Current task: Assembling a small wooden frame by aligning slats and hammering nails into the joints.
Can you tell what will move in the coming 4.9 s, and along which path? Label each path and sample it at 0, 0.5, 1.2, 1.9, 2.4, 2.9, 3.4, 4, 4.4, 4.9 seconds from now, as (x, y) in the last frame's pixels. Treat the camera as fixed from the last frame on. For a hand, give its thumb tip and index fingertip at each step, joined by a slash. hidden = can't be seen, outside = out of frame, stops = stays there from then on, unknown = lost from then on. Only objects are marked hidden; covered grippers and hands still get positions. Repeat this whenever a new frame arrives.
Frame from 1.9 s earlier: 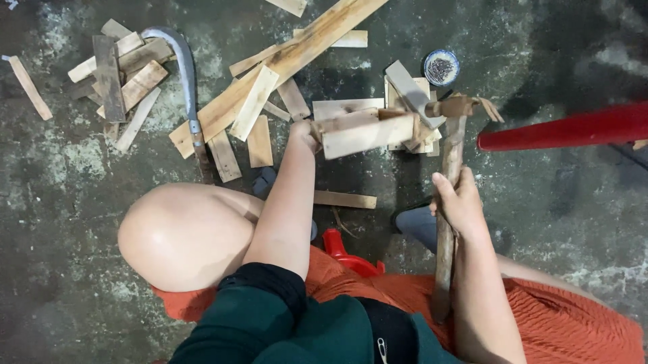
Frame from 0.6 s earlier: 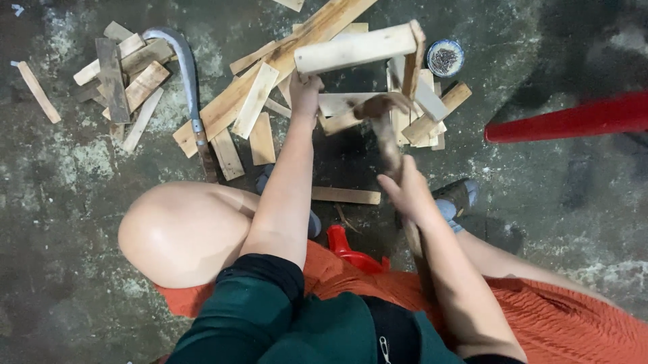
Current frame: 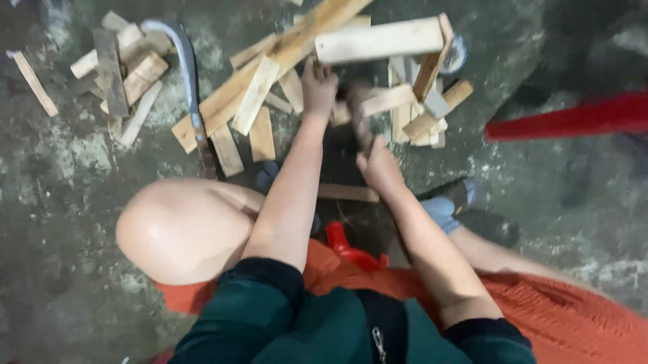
claw hammer with wooden handle: (367, 144) (363, 143) (356, 152) (363, 150) (357, 148) (357, 160) (359, 150) (357, 151) (356, 151) (371, 145)
small frame of nailed wooden slats: (385, 66) (385, 80) (371, 72) (373, 59) (355, 59) (349, 72) (347, 66) (346, 66) (344, 68) (353, 64)
short pale wooden slat: (321, 75) (326, 88) (324, 96) (329, 84) (317, 85) (306, 95) (309, 88) (307, 84) (305, 85) (308, 80)
left hand: (331, 72)/(313, 55) (338, 89)/(312, 73) (332, 87)/(315, 73) (333, 84)/(327, 79) (327, 93)/(309, 71) (316, 100)/(310, 92) (317, 100)/(314, 93) (316, 88)/(292, 74) (313, 87)/(298, 73) (315, 86)/(311, 75)
right hand: (358, 155)/(372, 148) (357, 159)/(372, 153) (356, 165)/(372, 148) (360, 163)/(372, 154) (355, 164)/(370, 152) (356, 173)/(371, 160) (359, 166)/(371, 160) (354, 167)/(368, 159) (353, 166)/(367, 157) (365, 164)/(378, 156)

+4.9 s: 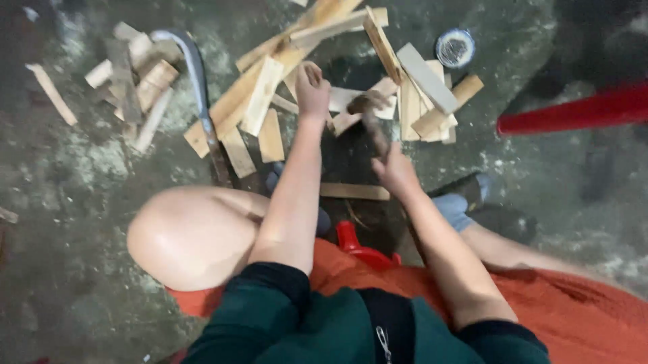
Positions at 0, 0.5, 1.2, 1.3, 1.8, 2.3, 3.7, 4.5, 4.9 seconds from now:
claw hammer with wooden handle: (381, 144) (367, 148) (382, 136) (409, 134) (451, 140) (425, 183) stops
small frame of nailed wooden slats: (359, 63) (362, 63) (372, 61) (372, 61) (376, 48) (374, 52) (571, 90) (524, 97) (529, 89)
short pale wooden slat: (315, 81) (316, 75) (296, 86) (300, 127) (281, 145) stops
left hand: (322, 86)/(318, 76) (322, 80)/(317, 73) (304, 74)/(296, 60) (283, 78)/(275, 75) (354, 122)/(350, 104) (340, 125)/(340, 104) (540, 208)/(500, 210) (464, 184)/(470, 168) (487, 186)/(491, 164)
right hand: (374, 162)/(388, 154) (368, 166)/(379, 157) (375, 153)/(389, 148) (397, 144)/(416, 136) (442, 146)/(466, 139) (382, 92)/(392, 88) (550, 87)/(517, 88) (500, 115)/(492, 107) (505, 114)/(497, 102)

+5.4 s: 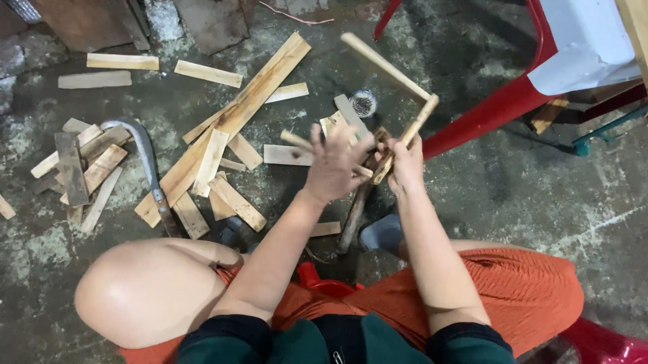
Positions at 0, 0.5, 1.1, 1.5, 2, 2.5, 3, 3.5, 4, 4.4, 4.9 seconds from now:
small frame of nailed wooden slats: (403, 133) (384, 153) (349, 174) (352, 174) (338, 173) (311, 186) (312, 187) (317, 180) (301, 182) (308, 187) (310, 184)
left hand: (363, 175)/(372, 136) (316, 128)/(301, 112) (315, 146)/(318, 126) (322, 146)/(315, 116) (306, 152)/(303, 136) (282, 176)/(282, 164) (283, 181)/(279, 168) (297, 165)/(293, 153) (320, 189)/(316, 173) (328, 190)/(322, 176) (327, 191)/(323, 177)
right hand: (389, 142)/(407, 130) (365, 159)/(394, 139) (395, 138)/(414, 118) (401, 141)/(414, 126) (370, 150)/(386, 130) (337, 182)/(347, 155) (337, 186)/(348, 154) (350, 175)/(362, 156) (325, 197)/(333, 185) (339, 201)/(343, 189) (358, 166)/(349, 171)

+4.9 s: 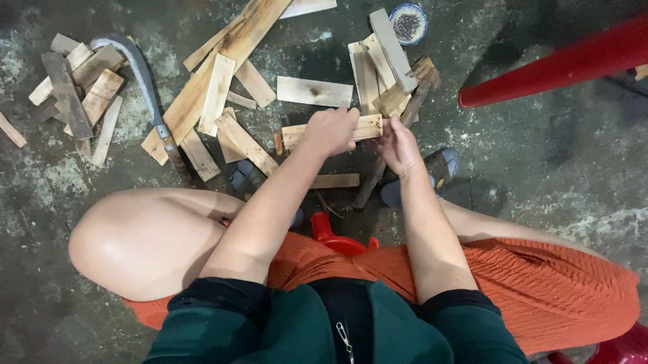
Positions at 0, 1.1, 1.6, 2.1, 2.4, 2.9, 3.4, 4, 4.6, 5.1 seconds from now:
claw hammer with wooden handle: (407, 119) (401, 133) (377, 164) stops
small frame of nailed wooden slats: (332, 132) (332, 133) (332, 130) (329, 129) (320, 99) (319, 106) (328, 123) (334, 126) (325, 131) (326, 129)
left hand: (351, 143)/(348, 125) (352, 143)/(349, 125) (352, 141)/(351, 119) (270, 159)/(266, 114) (286, 119)/(281, 89) (315, 120)/(306, 114) (313, 119)/(308, 119) (309, 146)/(295, 115) (304, 138)/(284, 119) (294, 138)/(280, 117)
right hand: (392, 114)/(380, 120) (393, 140)/(410, 138) (379, 115)/(388, 95) (367, 139)/(371, 116) (376, 126)/(387, 102) (383, 111)/(396, 80) (383, 105)/(388, 96) (388, 109)/(393, 103) (368, 120)/(372, 111) (372, 135)/(380, 103)

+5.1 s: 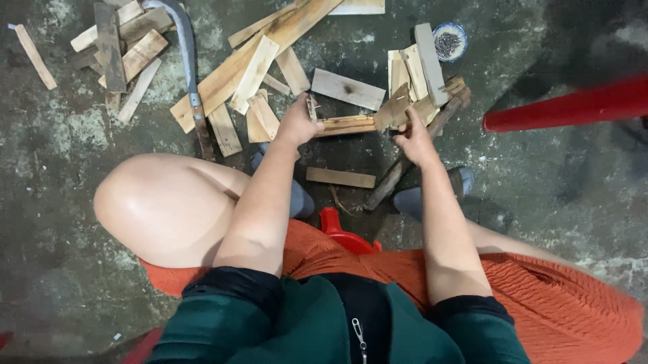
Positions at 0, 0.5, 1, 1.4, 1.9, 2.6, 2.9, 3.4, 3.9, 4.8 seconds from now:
small frame of nailed wooden slats: (352, 123) (352, 122) (367, 115) (355, 130) (361, 141) (372, 148) (376, 74) (412, 112) (393, 168) (390, 167)
left hand: (323, 125)/(312, 103) (319, 118)/(311, 96) (338, 118)/(333, 96) (375, 108)/(370, 78) (390, 108)/(391, 92) (406, 106)/(410, 103) (372, 45)/(385, 5) (413, 127)/(411, 94) (379, 177)/(382, 154) (379, 189)/(370, 147)
right hand: (395, 138)/(408, 109) (397, 134)/(405, 105) (404, 102)/(409, 95) (468, 104)/(475, 76) (466, 115)/(470, 87) (432, 147)/(446, 99) (628, 76)/outside (419, 125)/(442, 78) (403, 177)/(411, 152) (404, 152)/(406, 149)

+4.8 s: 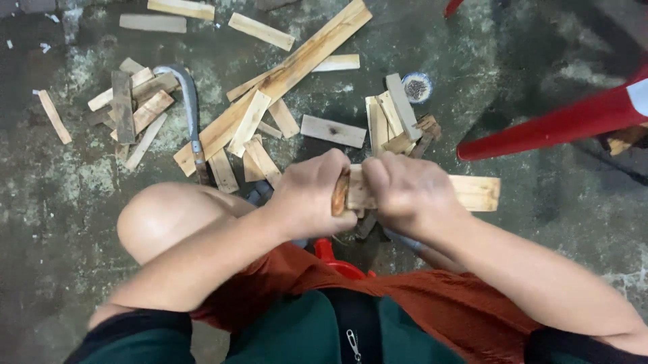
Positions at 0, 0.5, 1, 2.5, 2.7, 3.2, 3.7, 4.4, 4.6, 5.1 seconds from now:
small frame of nailed wooden slats: (364, 192) (357, 217) (352, 232) (337, 185) (335, 205) (252, 192) (340, 201) (341, 204) (340, 206) (338, 211)
left hand: (357, 212)/(345, 176) (346, 236)/(338, 208) (340, 241)/(336, 216) (338, 207)/(330, 171) (331, 225)/(329, 193) (240, 164)/(232, 158) (335, 223)/(333, 186) (333, 223)/(334, 193) (329, 226)/(330, 195) (327, 230)/(326, 203)
right hand: (374, 179)/(376, 176) (379, 220)/(378, 203) (384, 248)/(366, 231) (349, 206)/(353, 169) (359, 221)/(347, 198) (426, 192)/(416, 175) (354, 216)/(353, 179) (348, 215)/(352, 181) (345, 216)/(351, 184) (348, 213)/(350, 191)

